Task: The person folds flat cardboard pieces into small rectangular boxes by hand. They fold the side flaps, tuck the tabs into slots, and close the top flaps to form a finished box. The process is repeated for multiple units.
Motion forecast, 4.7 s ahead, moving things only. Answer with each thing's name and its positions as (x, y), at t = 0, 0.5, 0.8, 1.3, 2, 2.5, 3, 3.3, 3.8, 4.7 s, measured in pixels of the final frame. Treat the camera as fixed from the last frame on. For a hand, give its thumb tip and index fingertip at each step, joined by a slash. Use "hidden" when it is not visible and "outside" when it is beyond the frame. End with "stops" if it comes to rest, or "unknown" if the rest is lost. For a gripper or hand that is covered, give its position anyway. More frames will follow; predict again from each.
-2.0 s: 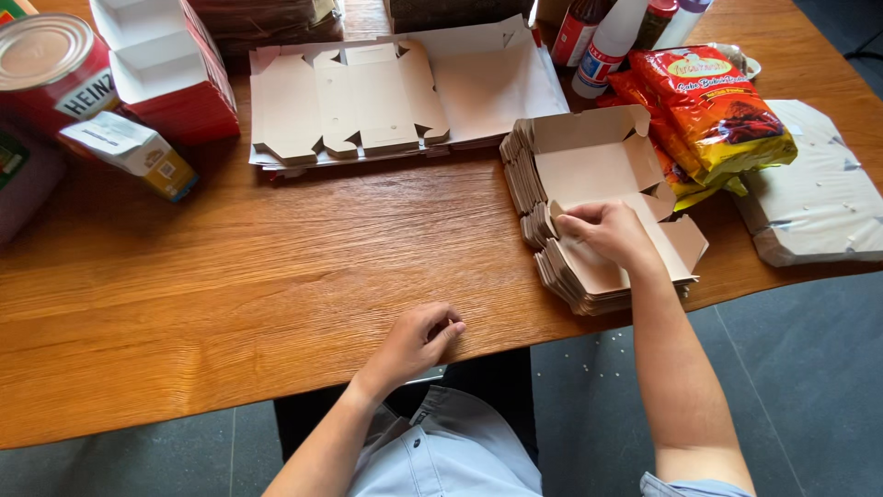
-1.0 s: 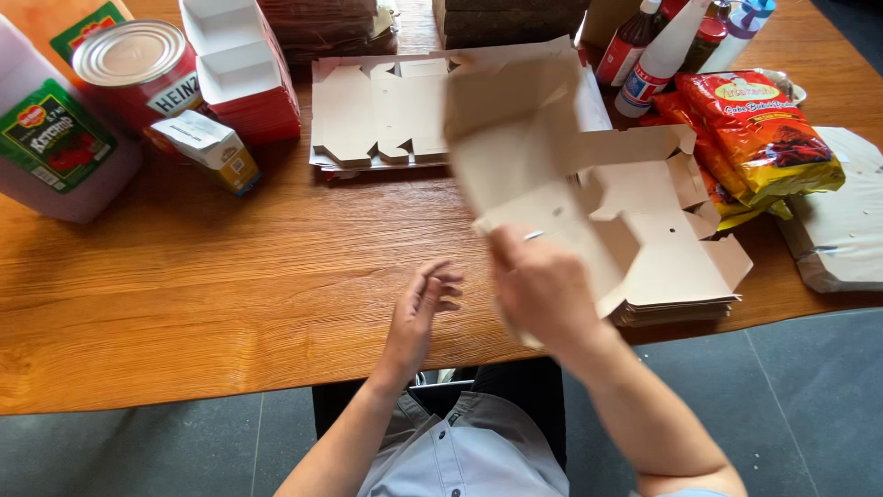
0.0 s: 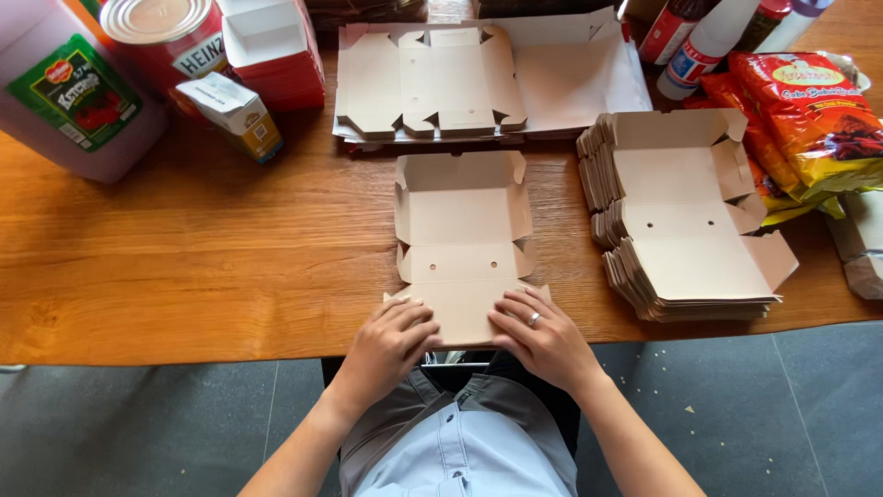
brown cardboard box blank: (464, 251) (467, 245) (467, 244) (467, 245) (484, 260) (500, 262) (509, 280) (509, 274) (511, 270) (489, 269)
left hand: (446, 348)/(442, 327) (449, 327)/(449, 323) (447, 347)/(457, 334) (426, 356)/(430, 327) (420, 341)/(426, 329) (435, 330)/(435, 316) (427, 348)/(436, 322) (440, 356)/(438, 321) (451, 352)/(453, 319) (464, 327)/(466, 321)
right hand: (491, 344)/(489, 315) (493, 320)/(493, 317) (488, 339)/(473, 330) (522, 349)/(514, 321) (480, 344)/(473, 334) (464, 323)/(459, 303) (436, 359)/(439, 323) (448, 352)/(446, 320) (459, 341)/(457, 318) (487, 322)/(484, 314)

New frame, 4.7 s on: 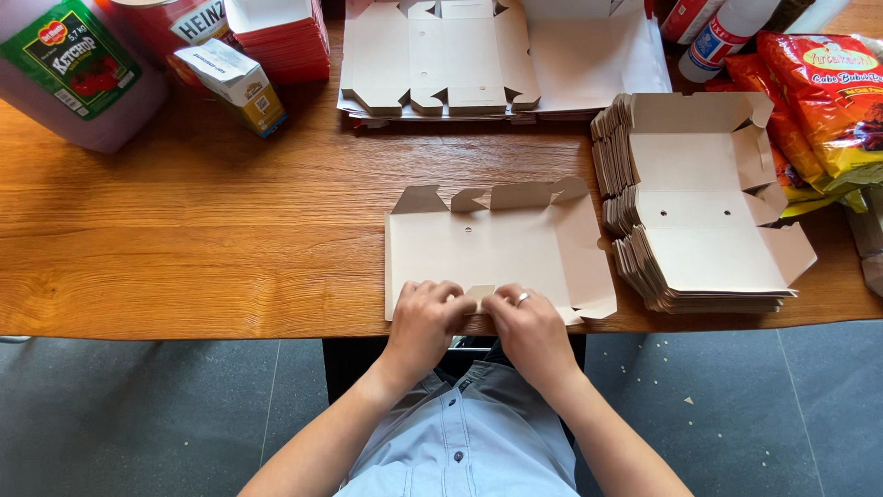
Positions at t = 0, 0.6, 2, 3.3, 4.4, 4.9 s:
brown cardboard box blank: (494, 255) (499, 257) (448, 259) (403, 258) (413, 251) (415, 244)
left hand: (466, 314)/(468, 308) (474, 354)/(478, 312) (474, 318)/(480, 312) (466, 325)/(457, 312) (488, 349)/(487, 319) (491, 336)/(492, 285)
right hand: (490, 310)/(487, 301) (484, 333)/(485, 315) (502, 307)/(499, 302) (504, 313)/(499, 307) (501, 339)/(500, 322) (499, 340)/(496, 329)

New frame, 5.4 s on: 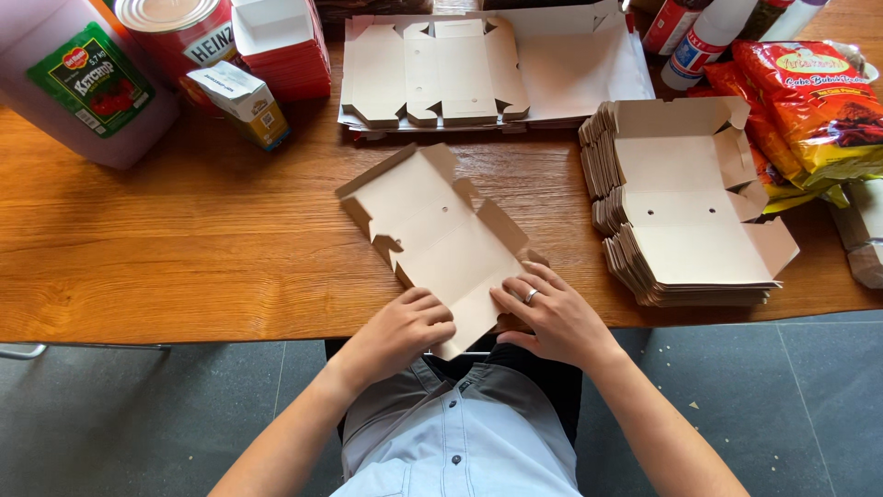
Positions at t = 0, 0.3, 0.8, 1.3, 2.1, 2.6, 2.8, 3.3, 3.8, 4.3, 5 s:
brown cardboard box blank: (441, 246) (452, 239) (456, 234) (453, 231) (455, 232) (454, 219) (466, 227) (472, 242) (484, 249) stops
left hand: (446, 341)/(440, 340) (444, 352)/(427, 331) (430, 314)/(409, 310) (419, 275)/(390, 261) (427, 329)/(428, 297) (402, 285)/(401, 255) (389, 268)/(401, 272) (426, 318)/(435, 292) (395, 314)/(401, 309) (401, 295)/(392, 297) (404, 330)/(413, 298)
right hand: (492, 342)/(492, 292) (480, 335)/(479, 298) (493, 302)/(498, 297) (482, 274)/(486, 255) (503, 316)/(501, 295) (522, 278)/(519, 247) (508, 299)/(505, 299) (450, 324)/(450, 321) (422, 310)/(412, 292) (420, 295)/(416, 278) (421, 321)/(421, 304)

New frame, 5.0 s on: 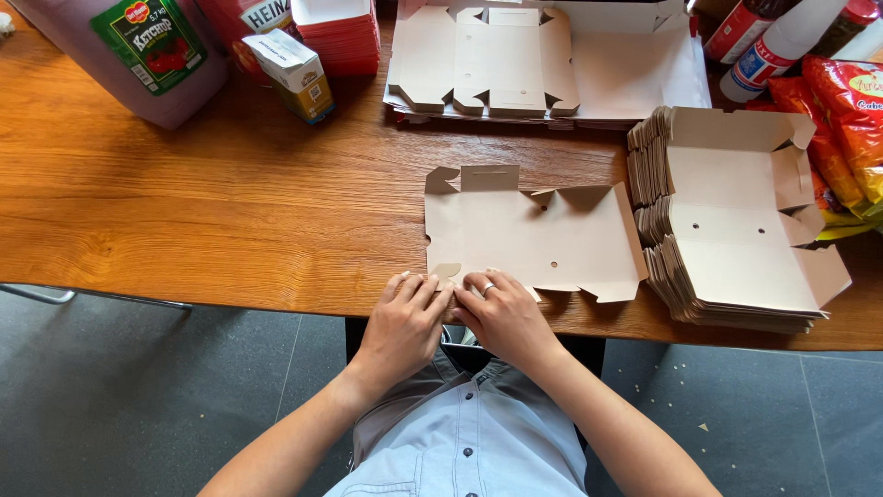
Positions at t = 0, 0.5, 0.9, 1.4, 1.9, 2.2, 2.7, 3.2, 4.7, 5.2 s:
brown cardboard box blank: (527, 239) (531, 239) (526, 244) (528, 244) (529, 245) (526, 242) (491, 245) (488, 243) (453, 243) (453, 243)
left hand: (440, 317)/(451, 286) (452, 322)/(454, 289) (477, 300)/(465, 289) (479, 296)/(486, 293) (478, 324)/(485, 290) (496, 324)/(502, 289) (485, 315)/(479, 294) (499, 293)/(493, 290) (502, 310)/(488, 301) (505, 302)/(501, 300)
right hand: (456, 310)/(458, 293) (482, 312)/(478, 289) (520, 296)/(521, 292) (519, 291)/(508, 288) (515, 306)/(518, 298) (514, 304)/(520, 295) (529, 312)/(526, 291) (524, 294)/(526, 274) (534, 310)/(535, 305) (531, 307)/(520, 301)

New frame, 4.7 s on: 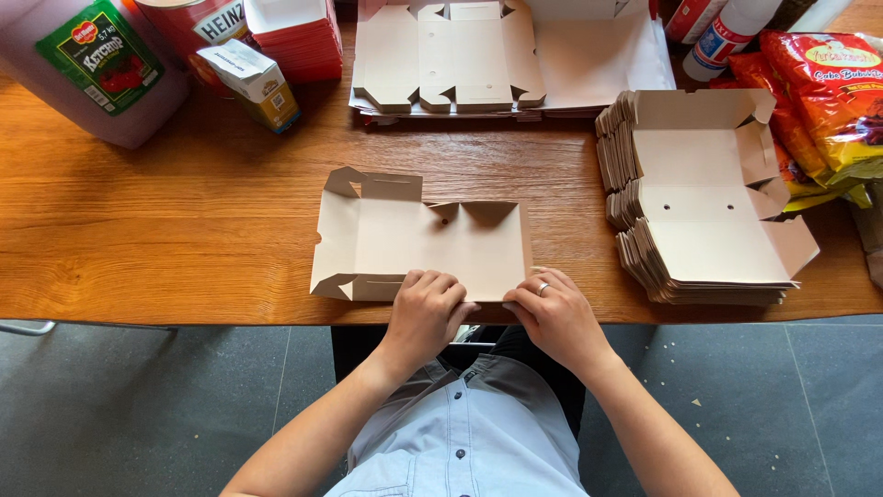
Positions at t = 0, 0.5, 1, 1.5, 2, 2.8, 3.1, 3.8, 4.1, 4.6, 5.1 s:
brown cardboard box blank: (422, 243) (423, 243) (422, 244) (425, 242) (440, 243) (450, 232) (450, 232) (441, 234) (441, 230) (435, 230) (441, 223)
left hand: (476, 306)/(461, 298) (480, 298)/(476, 297) (468, 333)/(482, 304) (472, 333)/(490, 302) (400, 297)/(411, 289) (432, 295)/(450, 286) (440, 294)/(460, 287) (440, 303)/(440, 287) (415, 304)/(418, 300) (429, 297)/(432, 296) (446, 289)/(446, 284)
right hand: (508, 303)/(509, 299) (504, 301)/(493, 296) (515, 319)/(514, 300) (524, 316)/(527, 299) (499, 299)/(493, 282) (488, 284)/(481, 283) (487, 280)/(482, 282) (476, 283)/(479, 293) (477, 278)/(482, 290) (474, 282)/(471, 289) (469, 286)/(463, 292)

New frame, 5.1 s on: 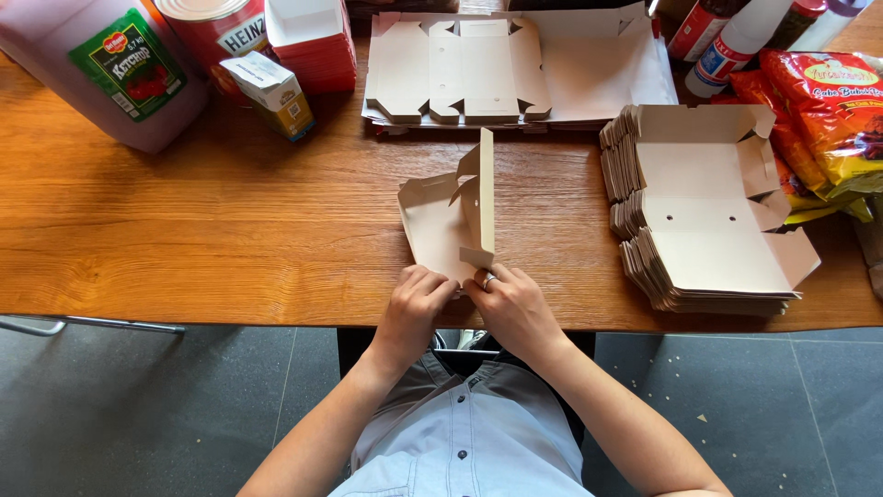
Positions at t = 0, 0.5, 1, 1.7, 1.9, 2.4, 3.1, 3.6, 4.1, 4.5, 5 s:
brown cardboard box blank: (453, 228) (449, 228) (461, 240) (484, 238) (491, 239) (482, 240) (475, 236) stops
left hand: (456, 291)/(457, 286) (457, 291)/(444, 292) (425, 280)/(430, 259) (447, 292)/(457, 289) (459, 295)/(460, 275) (449, 288)/(448, 286) (461, 291)/(468, 288) (471, 293)/(475, 290) (472, 300)/(483, 298) (467, 294)/(473, 280) (451, 290)/(463, 285)
right hand: (478, 289)/(473, 295) (482, 288)/(478, 294) (522, 270)/(509, 271) (470, 313)/(472, 302) (476, 314)/(479, 310) (506, 300)/(505, 296) (509, 293)/(507, 291) (516, 293)/(514, 292) (503, 289)/(500, 286) (502, 288)/(494, 286) (497, 290)/(489, 285)

